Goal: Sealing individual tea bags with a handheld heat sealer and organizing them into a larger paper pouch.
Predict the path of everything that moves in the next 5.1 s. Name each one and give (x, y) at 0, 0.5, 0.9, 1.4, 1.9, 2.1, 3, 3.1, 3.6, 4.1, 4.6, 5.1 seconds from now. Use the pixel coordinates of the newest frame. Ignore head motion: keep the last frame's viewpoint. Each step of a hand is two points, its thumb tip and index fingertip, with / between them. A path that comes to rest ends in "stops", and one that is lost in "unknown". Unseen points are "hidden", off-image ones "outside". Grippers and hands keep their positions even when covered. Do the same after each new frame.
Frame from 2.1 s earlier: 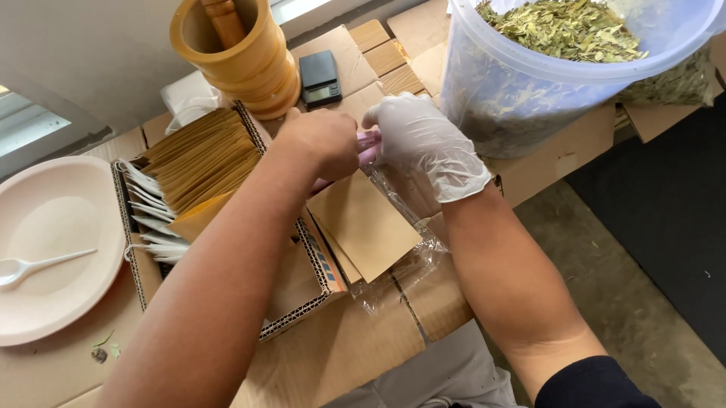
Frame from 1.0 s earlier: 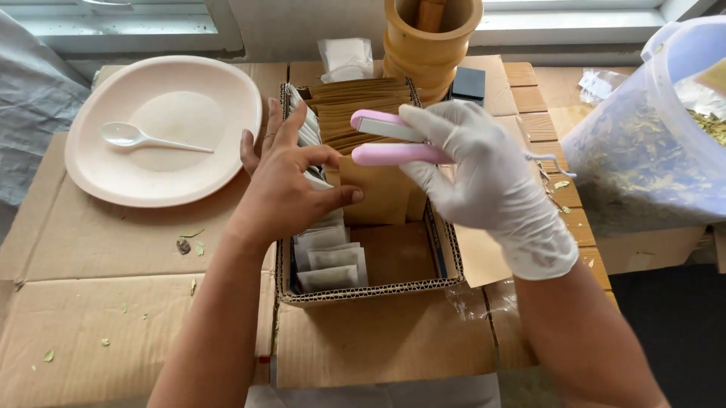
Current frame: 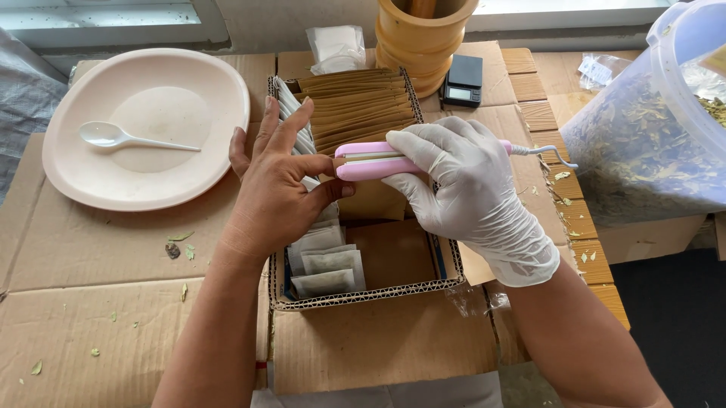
pink handheld heat sealer: (408, 160) (402, 156) (396, 153) (391, 150) (399, 150) (396, 151) (400, 149) (400, 146) (398, 148) (394, 153) (386, 157) (386, 158)
left hand: (355, 186)/(353, 176) (354, 191)/(350, 181) (353, 189)/(349, 184) (351, 184)/(346, 179) (349, 182)/(345, 173) (350, 183)/(346, 176) (350, 180)/(343, 174) (347, 178)/(341, 172) (373, 189)/(345, 137) (366, 167)/(357, 151) (396, 166)/(365, 149) (364, 178)/(369, 159)
right hand: (381, 167)/(389, 139) (375, 165)/(383, 136) (380, 156)/(385, 141) (378, 153)/(378, 130) (374, 154)/(377, 122) (374, 157)/(378, 132) (386, 157)/(401, 153) (383, 153)/(407, 157) (381, 156)/(408, 157) (377, 156)/(400, 158) (370, 154)/(403, 162) (368, 156)/(407, 171)

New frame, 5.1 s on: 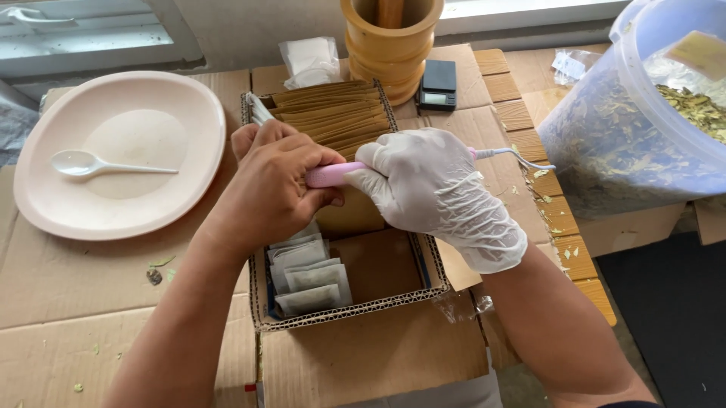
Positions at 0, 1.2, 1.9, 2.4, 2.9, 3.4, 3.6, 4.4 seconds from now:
pink handheld heat sealer: (361, 171) (386, 167) (386, 153) (391, 156) (390, 157) (386, 158) stops
brown paper pouch: (352, 211) (346, 207) (341, 200) (341, 200) (343, 202) stops
left hand: (340, 192)/(343, 172) (333, 173)/(328, 174) (323, 163)/(321, 155) stops
right hand: (341, 171)/(382, 183) (366, 174)/(366, 132) (356, 148)/(401, 154) (359, 150)/(406, 162) (358, 150)/(405, 163) (358, 152)/(411, 169) (357, 154)/(409, 168) (354, 162)/(407, 168)

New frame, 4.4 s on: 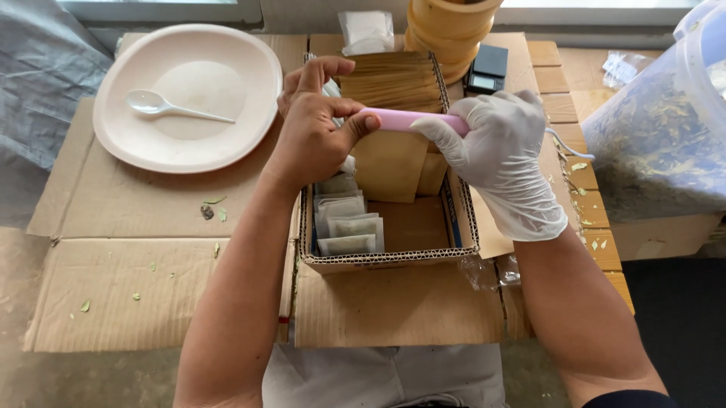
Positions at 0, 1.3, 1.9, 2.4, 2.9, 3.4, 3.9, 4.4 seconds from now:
pink handheld heat sealer: (438, 121) (441, 123) (442, 123) (442, 115) (437, 103) (437, 109) (439, 109) (449, 102)
brown paper pouch: (389, 163) (390, 161) (391, 162) (394, 156) (392, 150) (391, 153) (390, 154) (398, 147)
left hand: (381, 118)/(380, 117) (383, 119)/(381, 120) (383, 121)/(382, 115) (379, 115)/(379, 113) (374, 108)/(375, 106) (374, 110)/(376, 109) (374, 110)/(376, 113) (396, 139)/(376, 92)
right hand: (412, 121)/(458, 135) (413, 123)/(455, 130) (413, 122)/(456, 130) (414, 112)/(460, 125) (407, 104)/(466, 118) (408, 104)/(468, 125) (408, 105)/(469, 125) (424, 96)/(473, 124)

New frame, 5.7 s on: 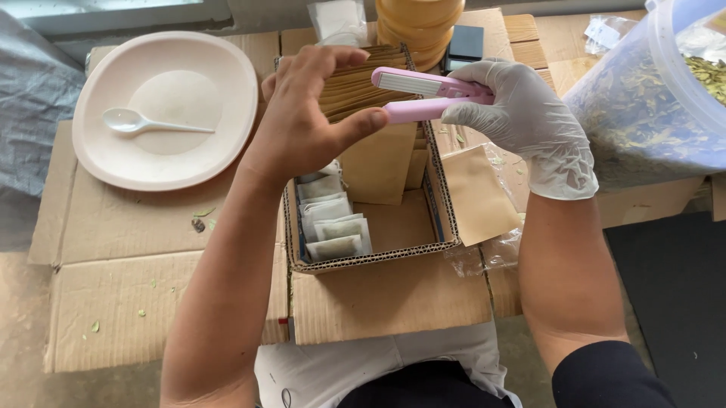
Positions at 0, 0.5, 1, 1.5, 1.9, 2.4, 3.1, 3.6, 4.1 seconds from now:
pink handheld heat sealer: (451, 96) (551, 96) (554, 98) (529, 97) (524, 101) (525, 103) (502, 129) stops
left hand: (383, 117)/(364, 62) (472, 121)/(456, 90) (485, 120)/(465, 101) (449, 115)/(456, 102) (461, 125)/(456, 104) (456, 113)/(458, 98) (466, 108)/(456, 103) (397, 102)/(401, 95) (362, 144)/(368, 107)
right hand: (444, 113)/(448, 104) (484, 125)/(493, 89) (503, 130)/(513, 91) (484, 132)/(496, 99) (475, 135)/(487, 101) (477, 114)/(496, 88) (477, 121)/(474, 88) (418, 107)/(430, 103) (398, 138)/(387, 107)

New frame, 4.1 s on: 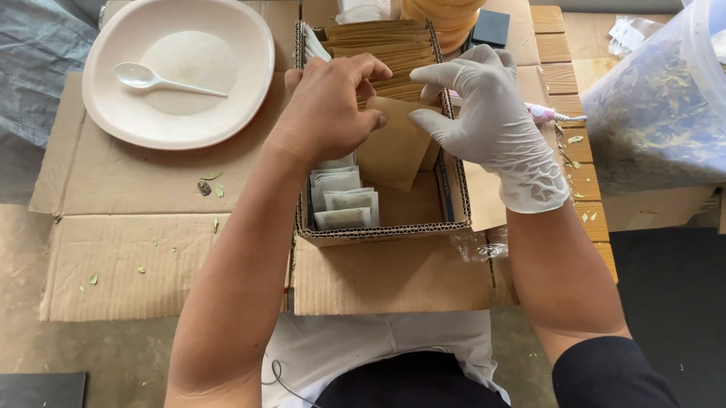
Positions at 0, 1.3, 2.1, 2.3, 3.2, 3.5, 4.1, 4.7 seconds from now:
brown paper pouch: (394, 144) (394, 124) (393, 134) (393, 138) (394, 143) (392, 136) (398, 132) (397, 131)
left hand: (380, 117)/(389, 79) (348, 97)/(346, 80) (356, 124)/(353, 115) (359, 121)/(358, 107) (367, 128)/(359, 126) (365, 127)/(358, 127) (362, 123)/(356, 124) (365, 119)/(360, 118)
right hand: (418, 114)/(410, 79) (418, 101)/(409, 75) (417, 144)/(412, 109) (417, 148)/(417, 115) (419, 152)/(427, 110) (421, 144)/(424, 107) (420, 137)/(419, 89) (419, 136)/(419, 118)

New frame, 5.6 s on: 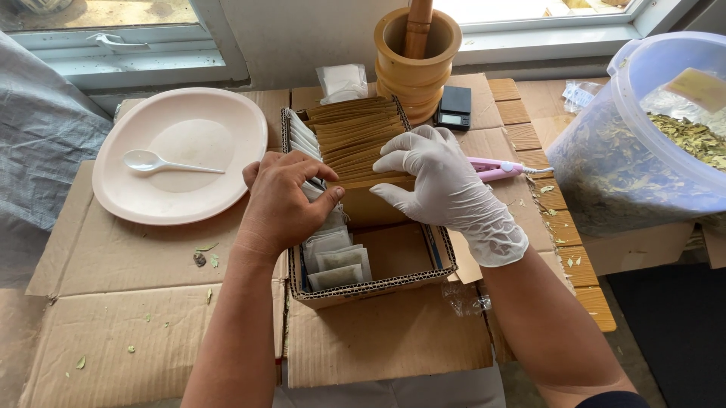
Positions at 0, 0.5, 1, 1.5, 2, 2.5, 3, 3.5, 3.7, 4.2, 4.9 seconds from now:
brown paper pouch: (365, 201) (397, 203) stops
white tea bag: (330, 216) (322, 206) (327, 203) (331, 191) (382, 201) (376, 209) (372, 216) stops
left hand: (341, 191)/(337, 184) (328, 210)/(324, 197) (323, 192)/(317, 197) (326, 174)/(323, 171) (369, 204)/(374, 179) (361, 199)/(362, 180) (386, 191)/(376, 174) (392, 192)/(379, 176) (393, 195)/(382, 176) (411, 178)/(406, 164) (498, 159)/(482, 168)
right hand: (381, 191)/(376, 176) (369, 205)/(357, 192) (364, 211)/(354, 198) (360, 205)/(345, 162) (391, 197)/(370, 146) (398, 199)/(377, 158) (412, 171)/(403, 146) (411, 170)/(401, 145) (409, 170)/(400, 146) (429, 156)/(419, 132) (474, 184)/(473, 149)

